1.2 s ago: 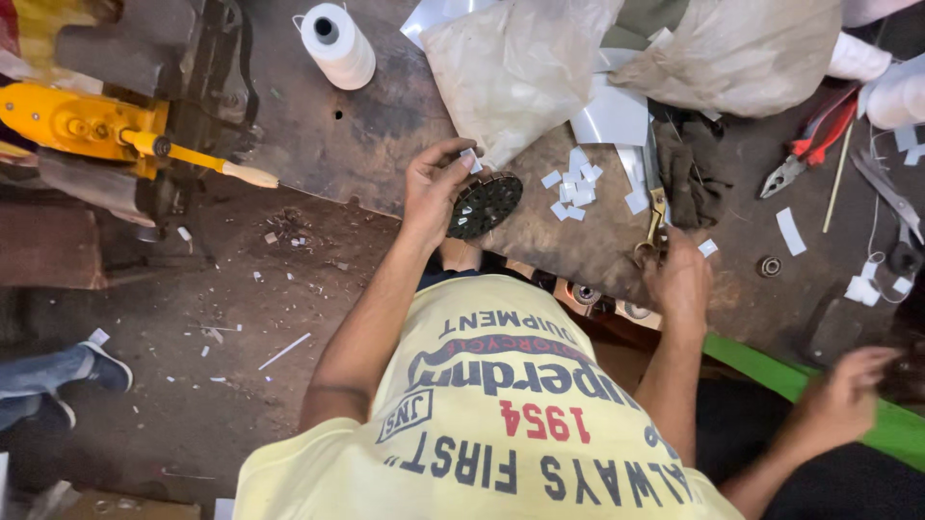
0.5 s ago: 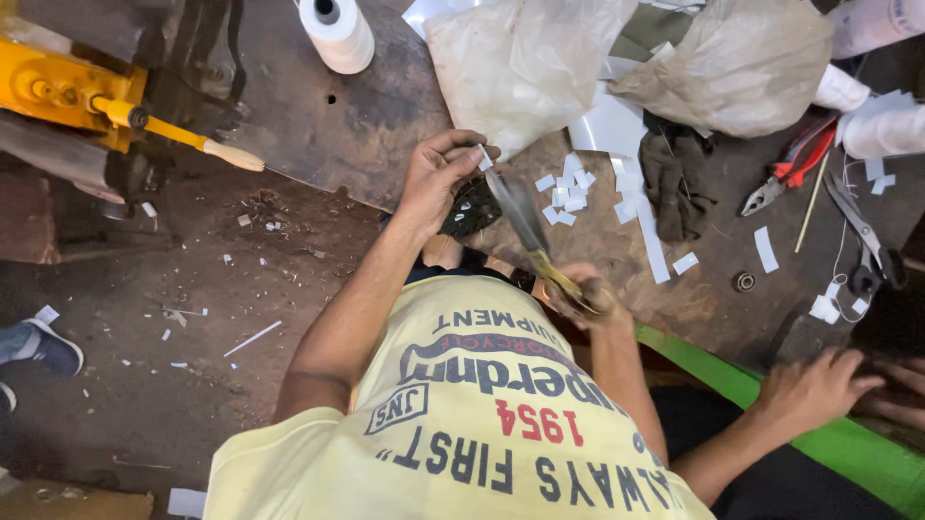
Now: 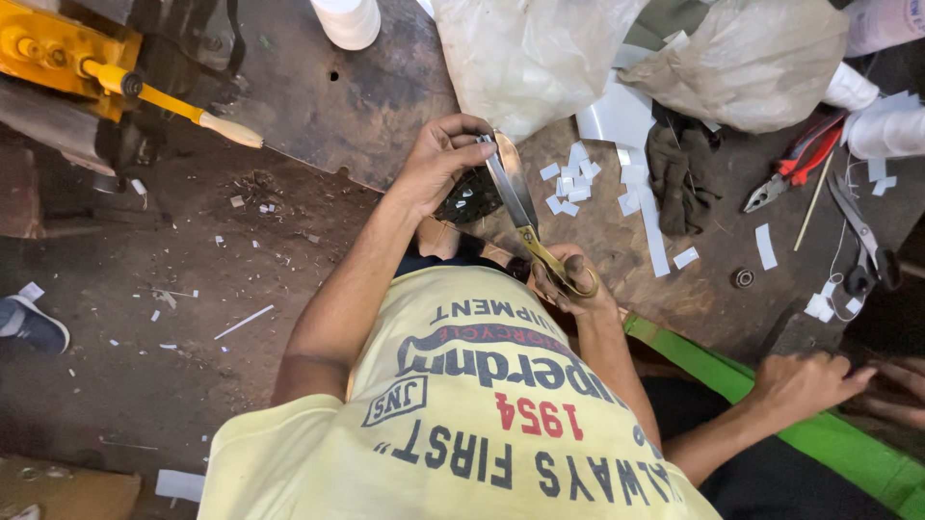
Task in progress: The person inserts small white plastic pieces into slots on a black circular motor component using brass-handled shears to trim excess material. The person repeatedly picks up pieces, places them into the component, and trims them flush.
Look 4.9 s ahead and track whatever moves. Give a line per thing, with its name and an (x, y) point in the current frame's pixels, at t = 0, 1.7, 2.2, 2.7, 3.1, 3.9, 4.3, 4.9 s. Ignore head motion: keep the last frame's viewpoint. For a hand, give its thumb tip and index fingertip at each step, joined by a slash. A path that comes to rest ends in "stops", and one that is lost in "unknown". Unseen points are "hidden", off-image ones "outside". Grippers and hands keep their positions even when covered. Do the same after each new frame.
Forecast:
black circular slotted motor component: (470, 192) hidden hidden (512, 137) (491, 168) (500, 158) stops
brass-handled shears: (526, 231) hidden hidden (691, 196) stops
small white plastic piece: (484, 142) hidden hidden hidden (513, 162) (503, 141) (501, 139) hidden
left hand: (490, 148)/(490, 130) (487, 224)/(480, 207) unknown
right hand: (585, 261)/(538, 279) (542, 118)/(541, 130) unknown

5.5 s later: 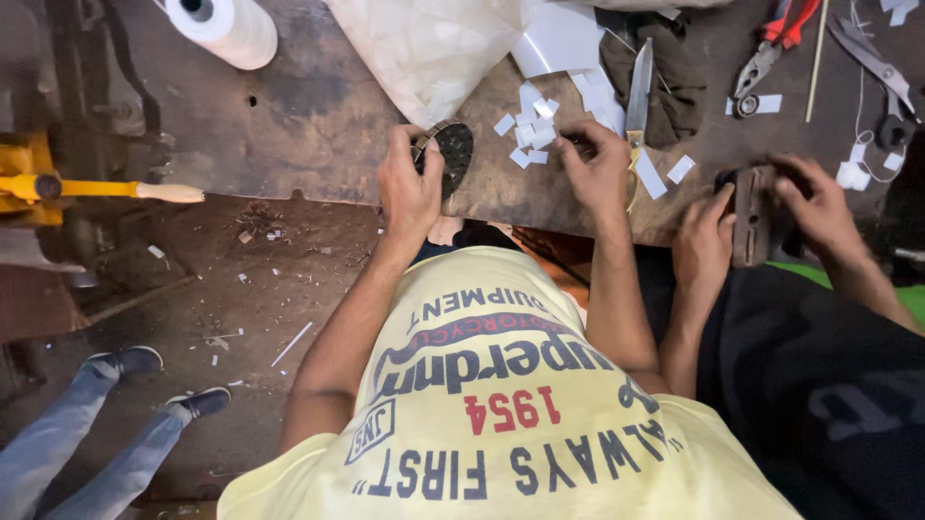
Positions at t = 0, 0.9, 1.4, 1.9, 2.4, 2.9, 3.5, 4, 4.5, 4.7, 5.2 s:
black circular slotted motor component: (447, 160) (450, 165) (454, 180) (447, 184) (436, 188) (430, 194) (428, 192) (426, 193) (431, 193) (432, 192) (440, 186)
brass-handled shears: (636, 137) (636, 137) (636, 137) (647, 155) (495, 216) (487, 208) (480, 208) (484, 210) (490, 207) (526, 194) (619, 152)
small white plastic piece: hidden hidden (461, 145) (432, 128) (431, 121) (424, 125) (422, 122) (425, 122) (428, 125) (419, 121) (465, 184)
left hand: (431, 144)/(422, 134) (441, 148)/(427, 117) (455, 150)/(457, 129) (427, 125)/(430, 107) (421, 115)/(425, 103) (423, 127)/(424, 110) (431, 129)/(424, 111) (435, 131)/(429, 112) (441, 132)/(436, 112) (435, 126)/(432, 114) (464, 185)/(466, 177)
right hand: (558, 142)/(561, 132) (548, 167)/(549, 148) (520, 160)/(519, 149) (624, 197)/(637, 198) (564, 241)/(525, 264) (556, 229)/(519, 254) (534, 236)/(510, 255) (510, 251)/(517, 256) (511, 250)/(521, 258) (537, 234)/(544, 242) (536, 178)/(531, 160)

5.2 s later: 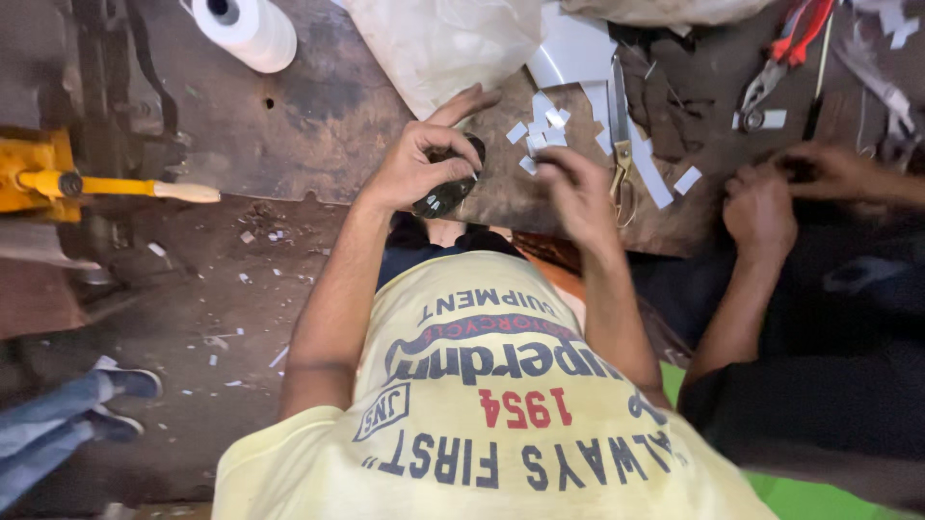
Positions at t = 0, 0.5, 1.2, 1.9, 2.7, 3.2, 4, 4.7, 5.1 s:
black circular slotted motor component: (449, 176) (455, 178) (462, 170) (457, 166) (462, 166) (475, 169) (464, 174) (454, 176) (453, 178)
small white plastic piece: (474, 175) (497, 158) (467, 155) (455, 158) hidden hidden hidden hidden hidden
small white plastic piece: hidden hidden hidden hidden hidden (503, 161) (502, 183) (466, 141) (471, 141)
left hand: (472, 177)/(475, 168) (441, 163)/(441, 143) (444, 158)/(458, 141) (444, 159)/(444, 125) (459, 157)/(441, 125) (486, 153)/(479, 121) (472, 146)/(468, 127) (457, 145)/(463, 125) (461, 144)/(463, 131)
right hand: (543, 174)/(539, 156) (500, 162)/(499, 145) (471, 162)/(474, 161) (467, 161)/(470, 154) (539, 177)/(541, 157) (506, 167)/(508, 158) (514, 188)/(507, 170) (518, 175)/(519, 155) (554, 192)/(550, 171)

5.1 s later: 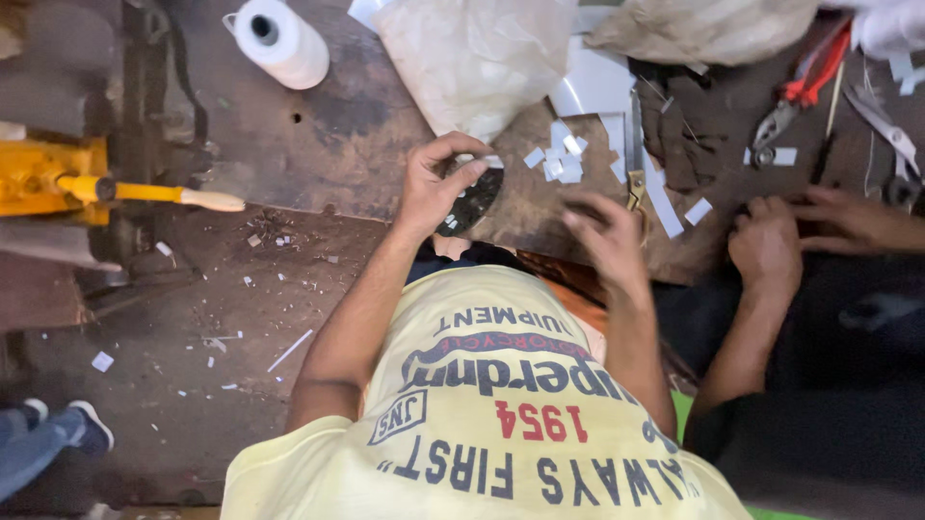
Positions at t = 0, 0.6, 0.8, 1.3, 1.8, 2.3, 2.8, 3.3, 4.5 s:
black circular slotted motor component: (471, 196) (476, 184) (473, 185) (480, 179) (478, 177) (479, 179) (474, 179) (475, 181) (493, 180)
small white plastic piece: (491, 162) (515, 158) (499, 174) (490, 173) (488, 169) (487, 169) hidden hidden hidden
left hand: (482, 164)/(485, 152) (478, 203)/(458, 152) (464, 204)/(451, 161) (475, 188)/(473, 156) (475, 187)/(472, 154) (474, 190)/(468, 157) (476, 179)/(455, 154) (478, 176)/(451, 146) (482, 157)/(477, 140)
right hand: (567, 216)/(565, 195) (518, 175)/(521, 156) (505, 190)/(506, 174) (496, 181)/(497, 179) (489, 180)/(494, 173) (492, 175)/(509, 148) (494, 162)/(491, 147) (495, 162)/(492, 147) (537, 172)/(544, 148)

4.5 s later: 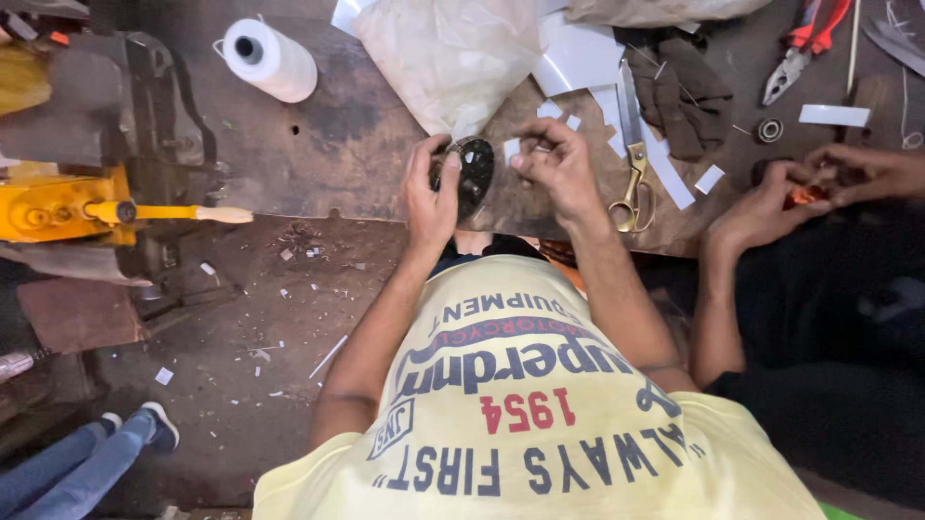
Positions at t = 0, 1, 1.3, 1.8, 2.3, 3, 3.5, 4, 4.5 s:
black circular slotted motor component: (465, 176) (448, 195) (447, 197) (438, 203) (444, 200) (440, 204) (446, 198) (458, 185) (442, 186)
brass-handled shears: (636, 155) (638, 152) (626, 178) (507, 217) (499, 220) (503, 223) (551, 201) (627, 147) (627, 147)
small white plastic piece: (512, 150) (443, 156) (444, 154) (439, 143) (439, 142) (441, 147) (429, 149) (474, 193) (470, 177)
left hand: (450, 155)/(444, 139) (436, 148)/(437, 137) (437, 146)/(440, 135) (431, 141)/(433, 127) (444, 149)/(440, 131) (449, 154)/(447, 138) (450, 149)/(448, 143) (472, 193)/(477, 184) (427, 164)/(427, 154)
right hand: (512, 162)/(516, 136) (634, 204)/(650, 186) (650, 223)/(624, 233) (569, 238)/(537, 261) (554, 243)/(531, 263) (534, 260)/(541, 269) (564, 240)/(568, 247) (511, 195)/(499, 174) (474, 182)/(475, 167)

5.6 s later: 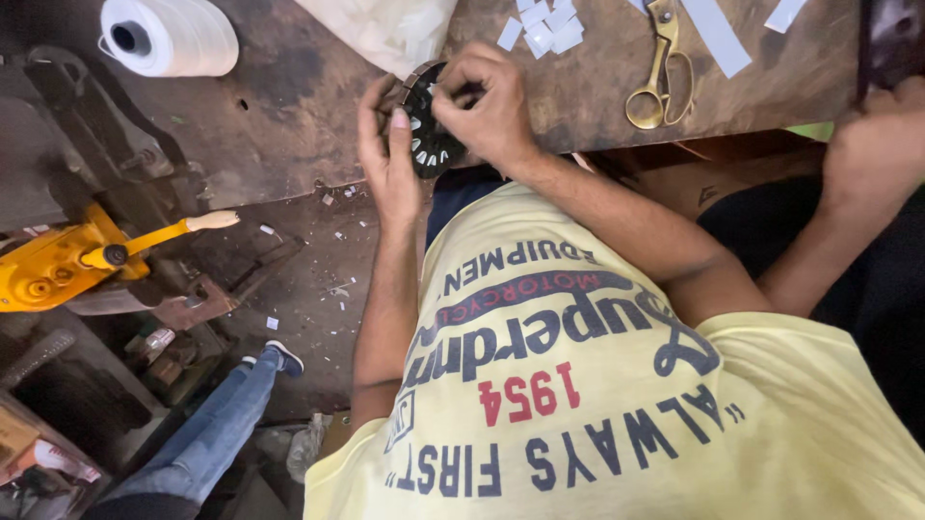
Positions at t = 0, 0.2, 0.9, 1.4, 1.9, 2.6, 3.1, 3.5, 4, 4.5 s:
black circular slotted motor component: (429, 121) (430, 117) (432, 116) (435, 108) (434, 109) (444, 116) (438, 111) (429, 135) (423, 146) (422, 153)
brass-handled shears: (663, 20) (663, 20) (663, 20) (663, 20) (663, 20) (663, 20) (663, 20) (653, 23) (659, 35) (508, 154)
small white plastic piece: hidden hidden hidden hidden hidden (578, 4) (457, 70) (419, 82) (390, 82) (391, 80)
left hand: (399, 110)/(388, 77) (402, 109)/(391, 74) (407, 108)/(395, 71) (428, 104)/(383, 74) (424, 98)/(388, 73) (434, 104)/(406, 70) (450, 93)/(439, 60) (413, 86)/(407, 62) (387, 82)/(381, 58) (381, 79)/(379, 58)
right hand: (437, 101)/(447, 105) (435, 105)/(444, 108) (433, 109)/(430, 95) (508, 26)/(508, 6) (578, 13)/outside (586, 16)/outside (507, 83)/(483, 72) (631, 87)/(639, 52) (682, 97)/(678, 115) (595, 165)/(559, 190)

